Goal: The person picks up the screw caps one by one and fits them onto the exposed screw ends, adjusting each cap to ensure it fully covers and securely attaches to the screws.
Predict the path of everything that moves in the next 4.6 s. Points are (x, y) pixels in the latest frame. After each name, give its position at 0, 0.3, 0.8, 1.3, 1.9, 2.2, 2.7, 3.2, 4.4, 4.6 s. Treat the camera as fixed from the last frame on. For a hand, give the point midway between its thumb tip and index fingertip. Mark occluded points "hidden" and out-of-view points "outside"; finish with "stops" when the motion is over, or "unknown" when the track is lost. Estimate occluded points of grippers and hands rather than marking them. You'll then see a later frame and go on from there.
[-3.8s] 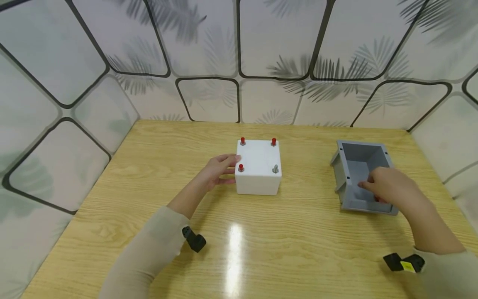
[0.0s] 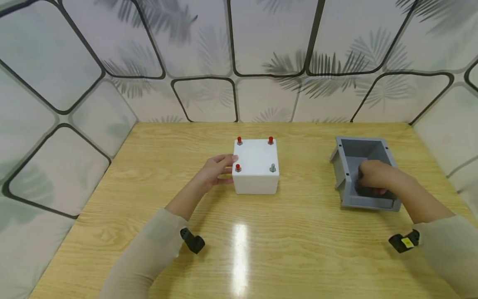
small red screw cap: hidden hidden hidden (368, 173) (372, 170) (371, 170) (370, 170) (365, 168) (340, 168) (337, 165)
right hand: (361, 184) (359, 183) (357, 183) (365, 178) (367, 174) (366, 173) (366, 173) (361, 172) (337, 173) (334, 171)

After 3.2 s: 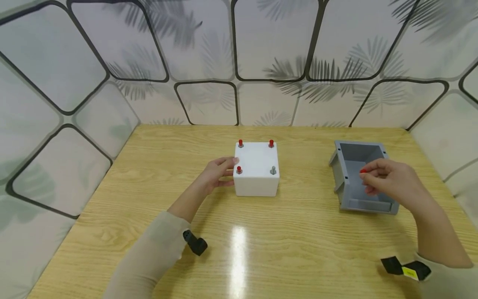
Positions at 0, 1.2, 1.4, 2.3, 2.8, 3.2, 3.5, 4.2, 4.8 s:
small red screw cap: (363, 171) (339, 170) (336, 168) (318, 164) (303, 164) (294, 162) (285, 163) (275, 163) (274, 164)
right hand: (360, 174) (336, 175) (333, 173) (316, 169) (301, 170) (292, 169) (283, 169) (274, 169) (273, 169)

